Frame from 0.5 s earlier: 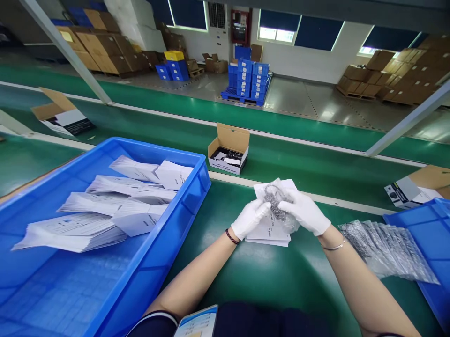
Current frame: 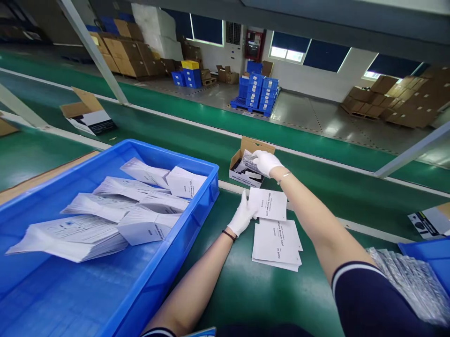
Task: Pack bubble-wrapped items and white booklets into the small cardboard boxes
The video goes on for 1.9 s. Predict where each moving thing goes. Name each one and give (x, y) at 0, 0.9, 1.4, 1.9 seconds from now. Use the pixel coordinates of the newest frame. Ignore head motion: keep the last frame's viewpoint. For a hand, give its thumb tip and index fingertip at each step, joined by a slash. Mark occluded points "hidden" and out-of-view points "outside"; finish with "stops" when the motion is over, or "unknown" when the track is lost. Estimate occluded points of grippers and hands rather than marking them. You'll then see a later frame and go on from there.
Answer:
bubble-wrapped item: (250, 161) (267, 176) hidden hidden
white booklet: (268, 203) (259, 197) (280, 175) (295, 182)
white booklet: (278, 240) (278, 240) (278, 240) (284, 226)
left hand: (260, 207)/(246, 190) (250, 197)/(249, 191) (253, 201)/(253, 195) (266, 218)/(267, 206)
right hand: (256, 161)/(253, 158) (270, 201)/(261, 196) (277, 189)/(282, 181) (300, 229)/(301, 235)

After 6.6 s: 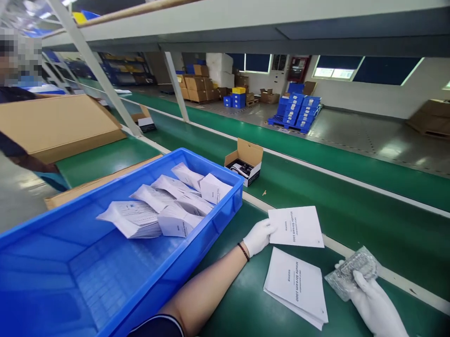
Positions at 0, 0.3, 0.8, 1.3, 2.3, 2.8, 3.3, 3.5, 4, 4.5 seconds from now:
white booklet: (295, 227) (292, 221) (289, 226) (283, 227) (282, 223) (295, 192) (315, 204) stops
bubble-wrapped item: hidden (357, 273) (345, 238) (262, 170) (282, 188) hidden hidden hidden hidden hidden
white booklet: (297, 283) (297, 283) (297, 283) (297, 283) (297, 283) (297, 283) (301, 285) (327, 279) (310, 264) (284, 215)
left hand: (281, 227)/(284, 222) (277, 223)/(280, 218) (277, 225)/(282, 222) (277, 225)/(282, 223) (275, 219)/(275, 209) (268, 214)/(273, 211) (274, 218)/(277, 214) (278, 224)/(282, 219) (291, 250)/(293, 242) (275, 219)/(275, 211)

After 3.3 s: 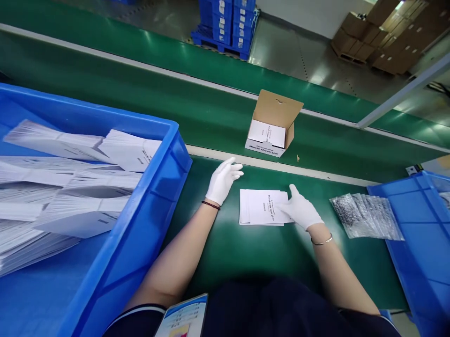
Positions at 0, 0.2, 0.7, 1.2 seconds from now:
white booklet: (266, 206) (283, 194) (271, 190) (241, 157)
left hand: (232, 163)/(235, 158) (237, 167)/(240, 161) (255, 186)/(255, 178) (233, 163)/(232, 155)
right hand: (276, 204)/(287, 187) (298, 196)/(297, 194) (289, 197)/(286, 199) (341, 214)/(355, 209)

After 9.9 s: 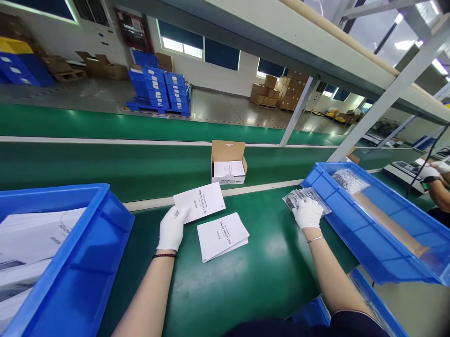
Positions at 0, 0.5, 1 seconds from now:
bubble-wrapped item: hidden (293, 200) (272, 205)
right hand: (295, 207)/(299, 204) (295, 206)/(299, 203) (271, 201)/(266, 196)

